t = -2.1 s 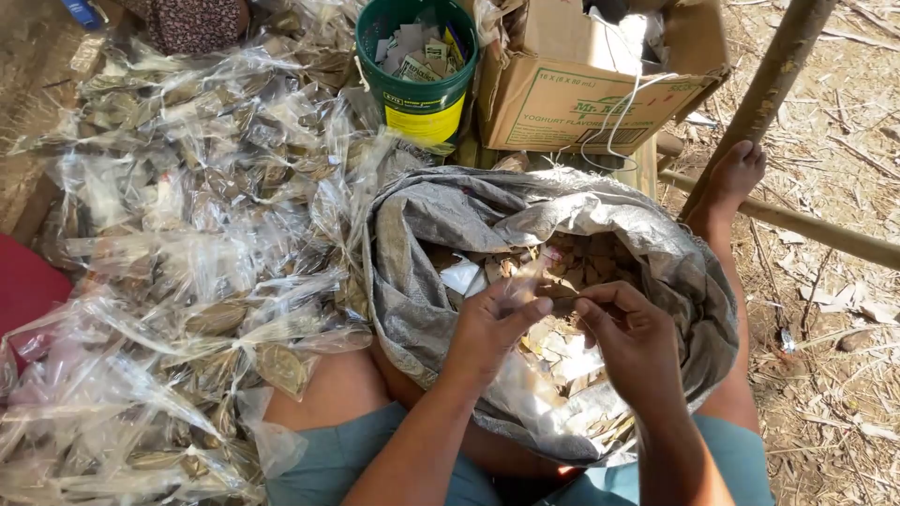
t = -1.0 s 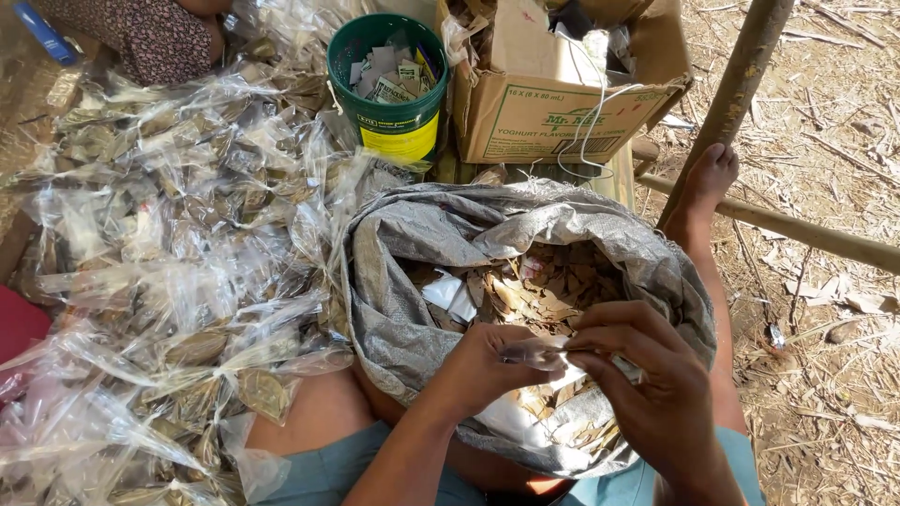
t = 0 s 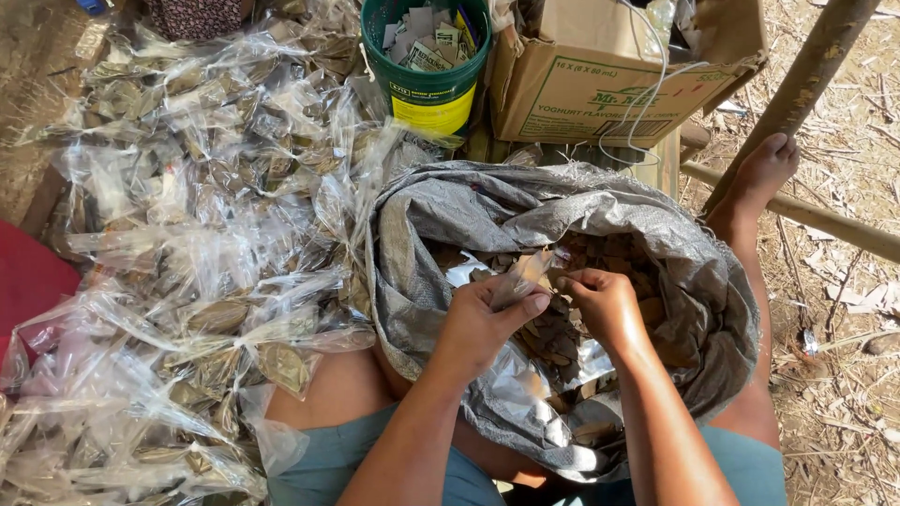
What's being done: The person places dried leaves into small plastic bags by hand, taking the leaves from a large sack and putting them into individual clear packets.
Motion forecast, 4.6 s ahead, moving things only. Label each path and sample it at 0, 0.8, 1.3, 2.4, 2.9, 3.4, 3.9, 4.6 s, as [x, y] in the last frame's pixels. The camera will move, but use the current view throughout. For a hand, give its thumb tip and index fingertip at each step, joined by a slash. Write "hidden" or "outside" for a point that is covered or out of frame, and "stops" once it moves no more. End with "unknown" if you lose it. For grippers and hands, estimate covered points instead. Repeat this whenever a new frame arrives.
small clear plastic bag: [520, 281] [532, 296] [548, 342] [546, 351] [554, 343] [496, 314] [591, 297] [554, 339]
dried brown leaf: [557, 281] [572, 307] [577, 343] [543, 354] hidden hidden hidden hidden
left hand: [548, 301]/[543, 293] [557, 323]/[552, 313] [576, 377]/[581, 359] [572, 381]/[562, 376] [577, 347]/[556, 398] [509, 278]/[554, 273] [534, 300]/[551, 321] [557, 339]/[561, 325]
right hand: [554, 280]/[556, 281] [571, 318]/[578, 317] [591, 357]/[593, 338] [576, 358]/[575, 349] [580, 361]/[568, 348] [533, 331]/[529, 346] [610, 280]/[609, 300] [581, 327]/[569, 324]

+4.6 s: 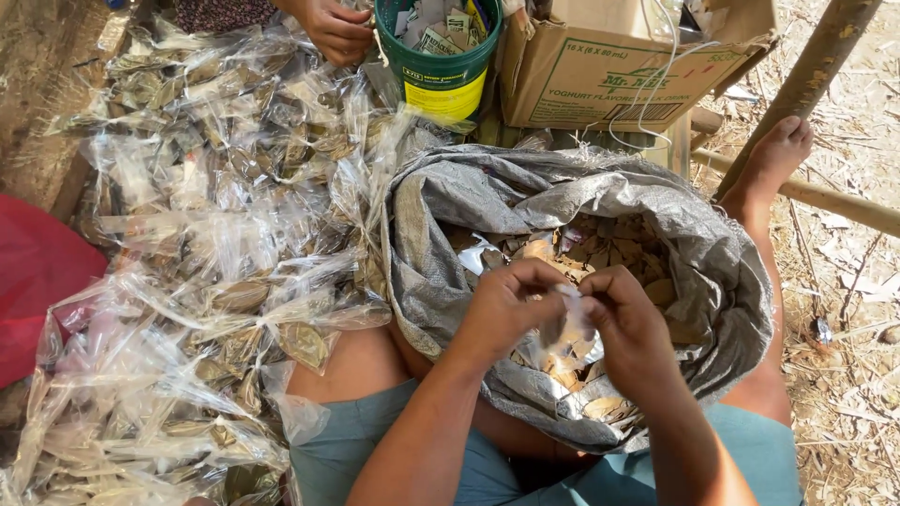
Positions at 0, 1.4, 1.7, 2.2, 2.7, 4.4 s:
small clear plastic bag: [567, 312] [585, 305] [565, 297] [579, 327] [533, 333] [568, 327]
left hand: [571, 311]/[574, 298] [566, 294]/[564, 347] [567, 301]/[574, 291] [603, 336]/[594, 347] [561, 294]/[574, 298] [578, 336]/[578, 332]
right hand: [594, 301]/[581, 299] [586, 303]/[588, 340] [561, 355]/[539, 351] [595, 308]/[598, 325] [519, 381]/[524, 374] [612, 270]/[599, 254]

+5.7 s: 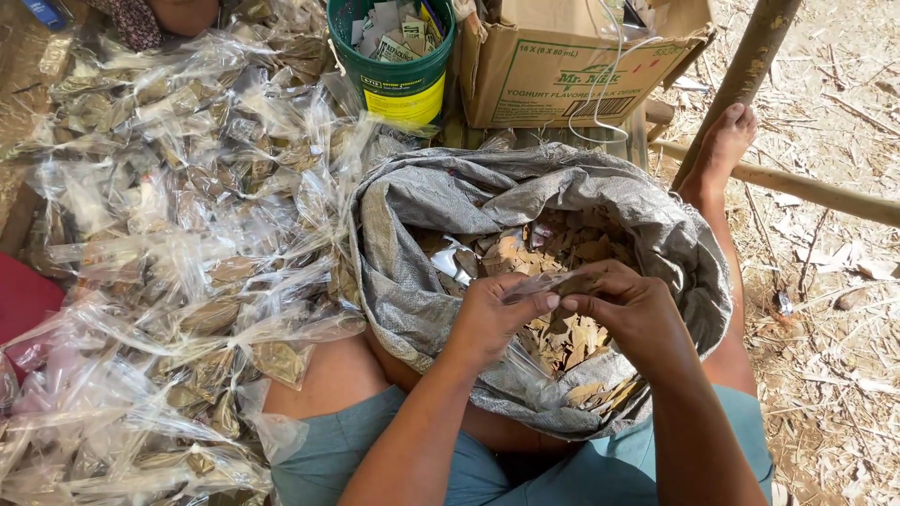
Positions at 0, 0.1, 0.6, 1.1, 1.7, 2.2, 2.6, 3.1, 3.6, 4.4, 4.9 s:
small clear plastic bag: [534, 287] [535, 286] [519, 276] [527, 287] [531, 291] [547, 302] [585, 377] [571, 355] [564, 326] [570, 319] [576, 315]
bunch of dried leaves: [579, 285] [582, 283] [572, 290] [565, 305] [578, 301] [687, 299] [712, 437] [713, 393] [637, 306] [598, 311] [604, 308]
left hand: [556, 299]/[549, 296] [559, 299]/[555, 294] [548, 285]/[541, 267] [553, 285]/[549, 269] [557, 303]/[556, 293] [568, 314]/[566, 303] [603, 366]/[604, 359] [608, 376]/[603, 359] [594, 354]/[594, 337] [590, 359]/[600, 330] [587, 360]/[594, 335]
right hand: [557, 298]/[560, 294] [560, 293]/[565, 294] [544, 294]/[550, 295] [538, 310]/[544, 305] [556, 306]/[561, 297] [664, 306]/[680, 291] [781, 475]/[765, 458] [694, 388]/[699, 373] [619, 330]/[621, 295] [622, 318]/[626, 278] [666, 288]/[681, 273]

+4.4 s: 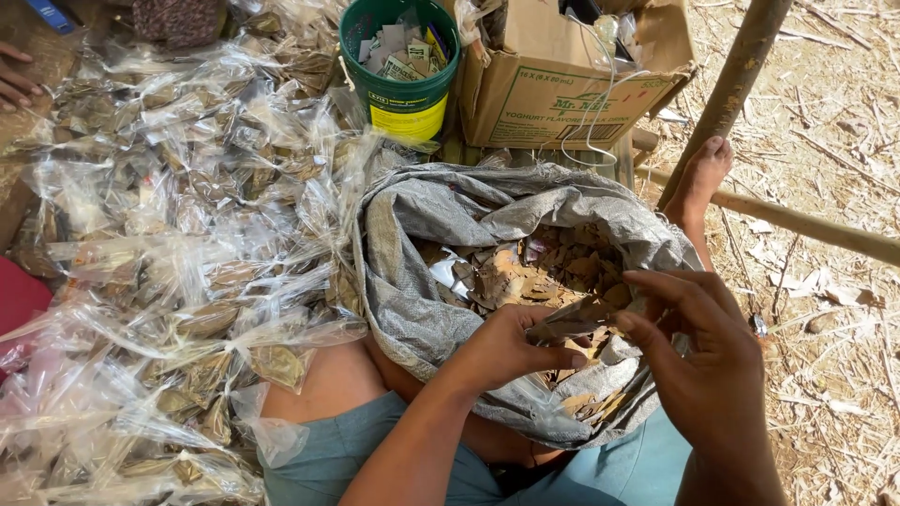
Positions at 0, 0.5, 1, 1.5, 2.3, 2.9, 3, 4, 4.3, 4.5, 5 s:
small clear plastic bag: [565, 325] [571, 321] [634, 315] [588, 341] [551, 267] [564, 310] [567, 312] [537, 337] [528, 322] [518, 332] hidden
bunch of dried leaves: [593, 315] [598, 312] [656, 310] [612, 282] [557, 247] [569, 310] [572, 312] [533, 351] [515, 341] [510, 351] hidden
left hand: [584, 362]/[593, 335] [581, 362]/[587, 340] [555, 342]/[564, 343] [575, 353]/[573, 383] [571, 313]/[560, 355] [529, 290]/[536, 282] [533, 289]/[539, 280] [546, 309]/[551, 295] [534, 292]/[551, 295] [536, 284]/[544, 305] [308, 247]/[358, 224]
right hand: [615, 322]/[619, 284] [656, 293]/[670, 279] [697, 306]/[697, 283] [614, 351]/[613, 346] [569, 314]/[557, 293] [539, 338]/[546, 369] [544, 343]/[548, 365] [568, 313]/[558, 304] [566, 287]/[563, 294] [559, 251]/[562, 256] [458, 278]/[468, 263]

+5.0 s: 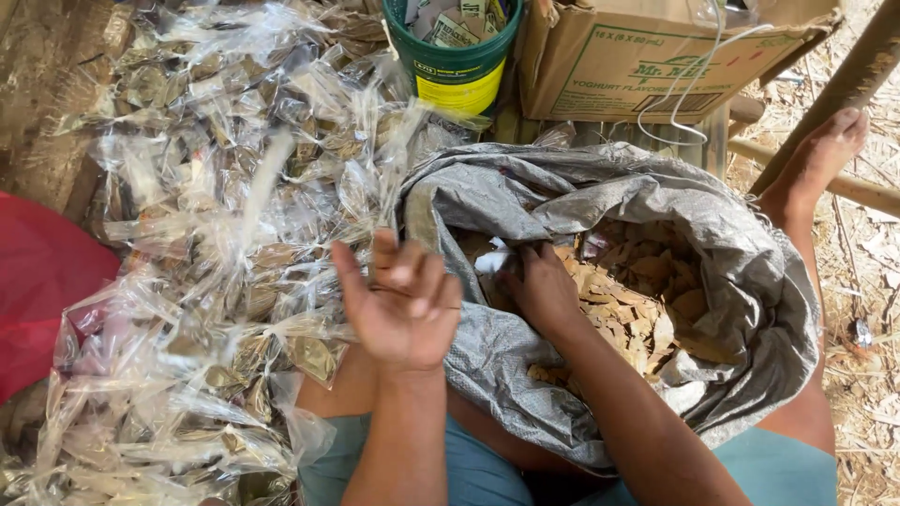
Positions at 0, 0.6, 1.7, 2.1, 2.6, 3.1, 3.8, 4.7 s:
small clear plastic bag: hidden hidden hidden hidden [584, 361] [603, 374] outside [578, 343]
stack of empty clear plastic bags: [492, 259] [562, 264] [597, 297] [620, 293] [616, 317] stops
left hand: [331, 251]/[381, 234] [561, 295]/[542, 249] [565, 286]/[558, 259] [566, 288]/[567, 267] [610, 336]/[620, 333] [606, 387]/[609, 391] [628, 502]/[634, 491] [591, 349]/[583, 338]
right hand: [502, 272]/[514, 254] [576, 266]/[585, 262] [632, 305]/[636, 280] [649, 289]/[646, 292] [601, 366]/[580, 370] [640, 343]/[643, 390] outside [576, 344]/[588, 325]

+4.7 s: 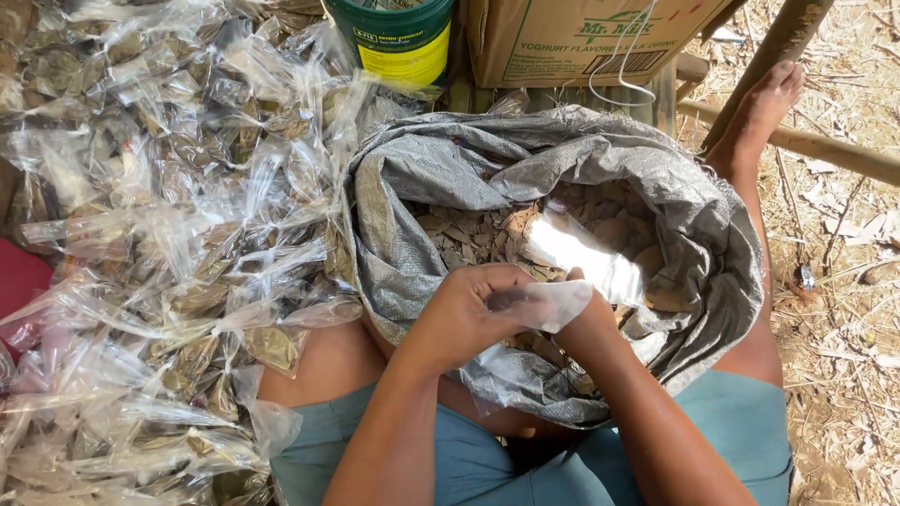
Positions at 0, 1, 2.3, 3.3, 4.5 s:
small clear plastic bag: [541, 305] [504, 288] [517, 317] [537, 376] [545, 360]
bunch of dried leaves: hidden [600, 264] [587, 269] [677, 437] [574, 355]
left hand: [554, 310]/[546, 300] [520, 257]/[512, 252] [558, 292]/[551, 276] [571, 401]/[581, 378] [583, 399]/[591, 387]
right hand: [546, 311]/[557, 291] [568, 281]/[583, 291] [573, 282]/[574, 283] [772, 468]/[693, 435] [618, 365]/[615, 339]

